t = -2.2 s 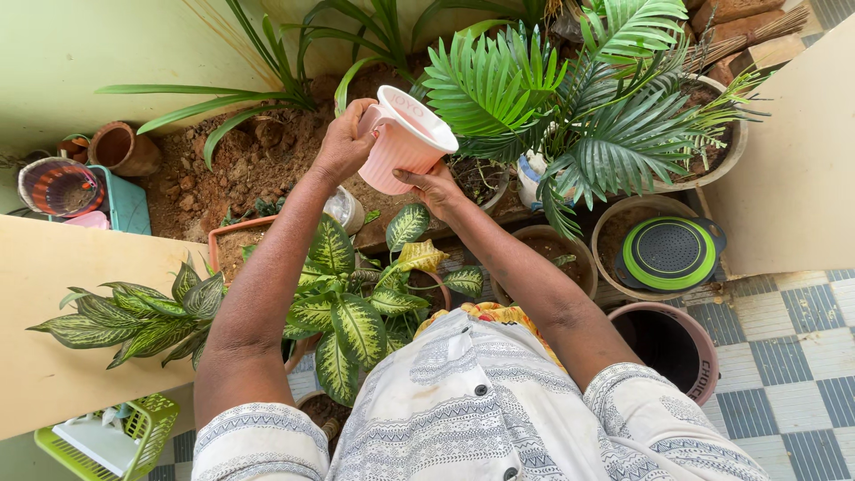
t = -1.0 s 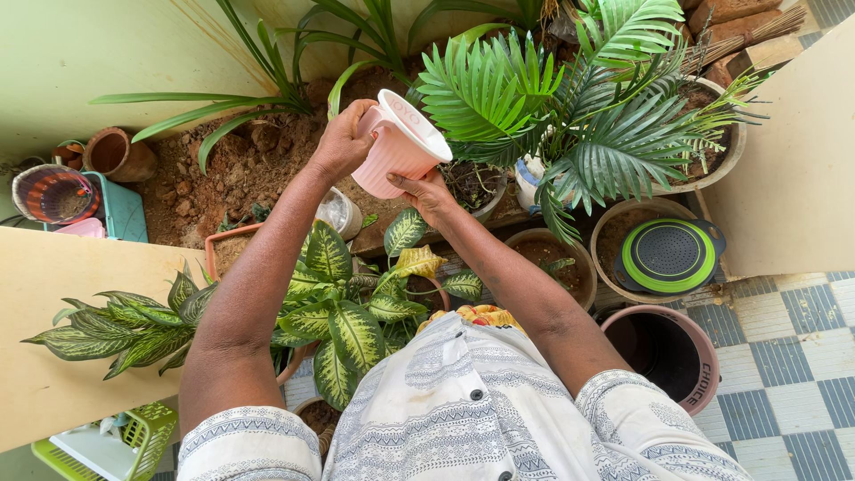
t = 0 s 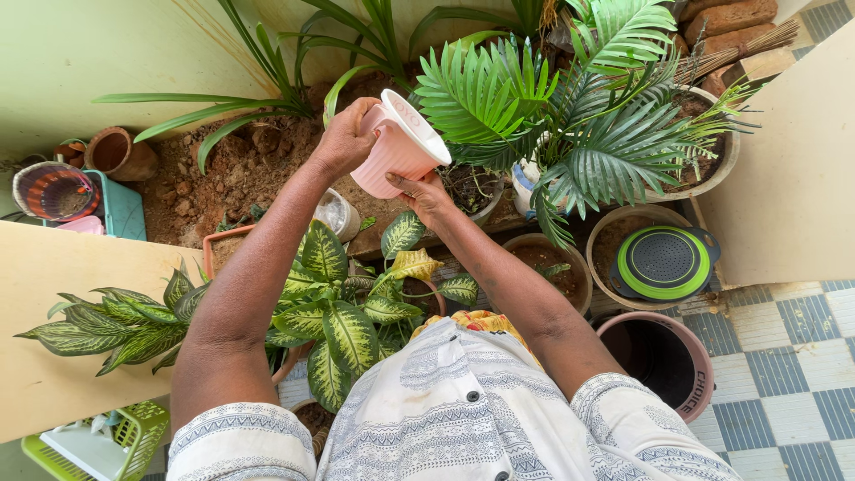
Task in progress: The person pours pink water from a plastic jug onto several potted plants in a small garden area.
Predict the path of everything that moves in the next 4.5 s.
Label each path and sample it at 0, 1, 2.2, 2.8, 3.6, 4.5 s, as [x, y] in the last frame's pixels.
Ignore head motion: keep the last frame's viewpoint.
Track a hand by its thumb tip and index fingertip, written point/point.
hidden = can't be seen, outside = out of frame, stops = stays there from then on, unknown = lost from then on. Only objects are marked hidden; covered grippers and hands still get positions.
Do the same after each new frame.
left hand: [376, 132]/[378, 103] [381, 132]/[385, 103] [381, 131]/[385, 100] [386, 125]/[388, 95] [390, 119]/[384, 90] [367, 122]/[362, 101]
right hand: [390, 177]/[403, 160] [394, 177]/[407, 160] [393, 173]/[403, 158] [394, 170]/[403, 154] [393, 165]/[402, 148] [404, 156]/[432, 121]

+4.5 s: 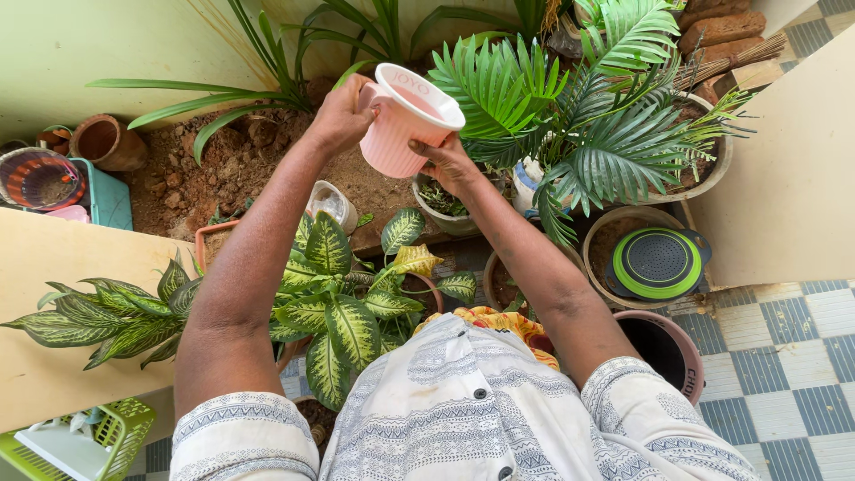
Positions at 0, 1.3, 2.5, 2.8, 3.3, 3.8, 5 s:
pink plastic jug with white rim: [407, 123] [395, 124] [394, 121] [394, 118] [396, 118] [388, 119] [385, 119]
left hand: [376, 110]/[372, 89] [376, 98]/[374, 75] [382, 94]/[377, 72] [384, 91]/[380, 63] [384, 90]/[381, 61] [378, 91]/[373, 65] [361, 99]/[358, 74]
right hand: [411, 147]/[437, 113] [404, 144]/[421, 126] [403, 141]/[414, 128] [404, 139]/[412, 126] [404, 139]/[411, 125] [398, 139]/[407, 125] [393, 142]/[403, 125]

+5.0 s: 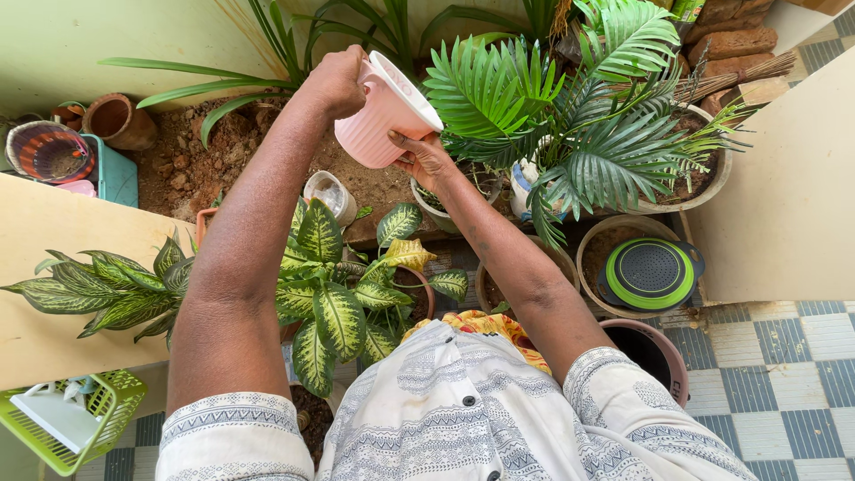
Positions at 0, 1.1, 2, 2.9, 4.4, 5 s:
pink plastic jug with white rim: [386, 112] [389, 115] [390, 111] [388, 108] [405, 129] [395, 135]
left hand: [363, 90]/[360, 65] [369, 92]/[368, 63] [378, 83]/[374, 54] [377, 80]/[373, 49] [382, 108]/[376, 113] [370, 128]/[369, 129]
right hand: [393, 136]/[404, 120] [397, 136]/[412, 122] [400, 131]/[406, 120] [401, 129]/[405, 116] [407, 157]/[432, 121] [406, 161]/[425, 119]

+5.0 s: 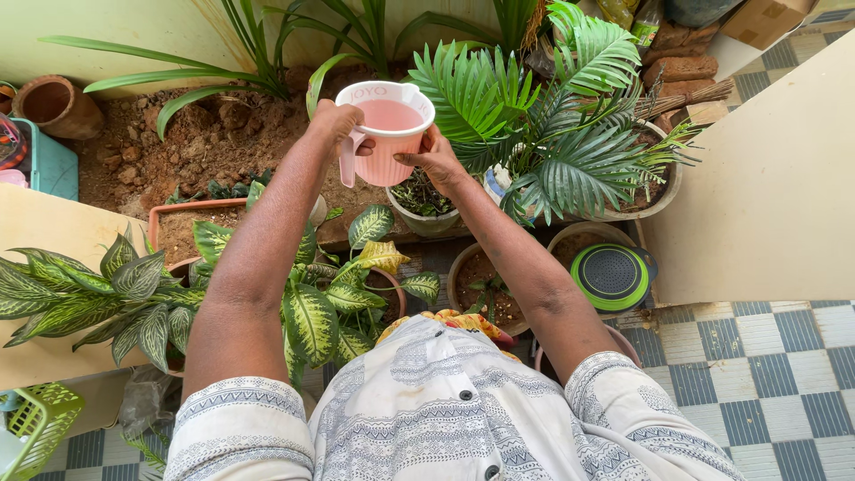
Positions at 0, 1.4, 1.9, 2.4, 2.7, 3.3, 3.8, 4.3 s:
pink plastic jug with white rim: [385, 131] [401, 113] [415, 117] [412, 115] [407, 113] [403, 113] [425, 117] [452, 122]
left hand: [360, 121]/[357, 122] [376, 120]/[372, 120] [401, 154]/[391, 132] [405, 153]/[388, 145] [412, 143]/[393, 143] [420, 138]/[393, 144] [429, 143]/[363, 114] [456, 149]/[430, 129]
right hand: [396, 158]/[414, 116] [409, 136]/[428, 122] [435, 138]/[451, 121] [436, 138]/[444, 112] [441, 126]/[461, 88] [441, 121]/[436, 132] [461, 110]/[460, 123] [492, 107]/[490, 121]

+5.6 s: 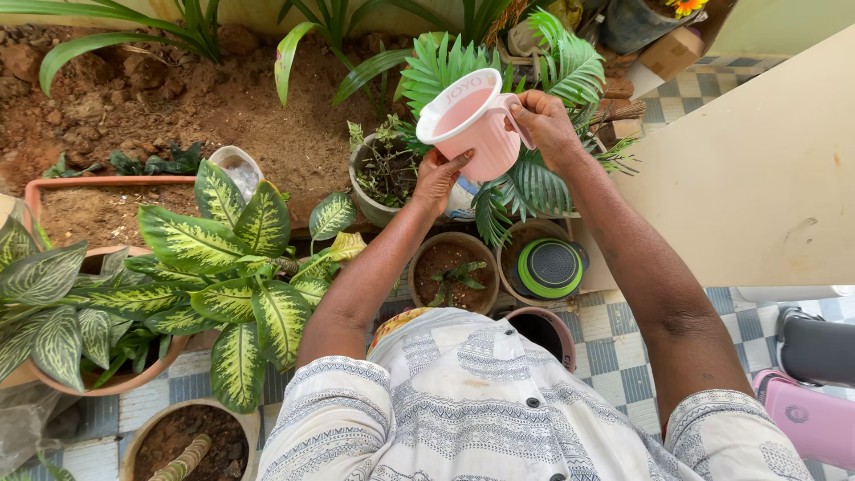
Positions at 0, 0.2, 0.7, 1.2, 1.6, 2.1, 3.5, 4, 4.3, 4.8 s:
pink plastic jug with white rim: [470, 126] [474, 123] [478, 114] [480, 106] [482, 103] [483, 99] [477, 90] [476, 87] stops
left hand: [470, 154]/[454, 139] [475, 153]/[459, 138] [481, 145]/[467, 132] [483, 136]/[467, 128] [485, 134]/[470, 127] [485, 131]/[471, 124] [481, 123]/[469, 118] stops
right hand: [513, 104]/[507, 108] [515, 100]/[509, 106] [512, 83]/[509, 92] [506, 68]/[507, 75] [505, 62]/[508, 69] [504, 57]/[508, 63] [492, 46]/[498, 50] [490, 44]/[494, 46] stops

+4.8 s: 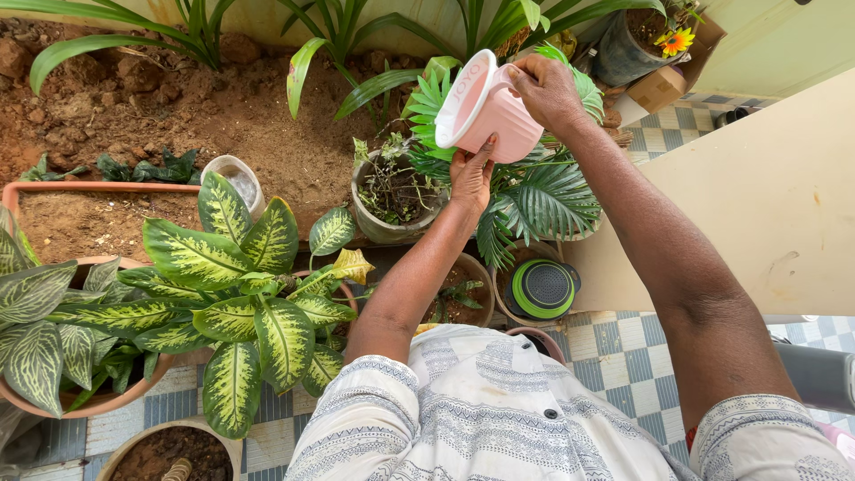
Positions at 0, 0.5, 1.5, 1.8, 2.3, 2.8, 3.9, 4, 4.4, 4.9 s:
pink plastic jug with white rim: [489, 108] [491, 112] [508, 104] [506, 102] [504, 98] [503, 91] [502, 98] stops
left hand: [491, 143]/[475, 135] [495, 145]/[476, 135] [509, 137]/[493, 129] [508, 136]/[491, 127] [506, 133]/[489, 125] [503, 126]/[488, 119] [503, 130]/[485, 122] stops
right hand: [512, 70]/[512, 73] [519, 75]/[521, 80] [534, 62]/[535, 66] [533, 60]/[533, 61] [527, 55]/[528, 57] [521, 47]/[524, 47] [527, 55]/[529, 58] [528, 57]/[529, 58] [533, 59]/[534, 61] [524, 59]/[523, 58]

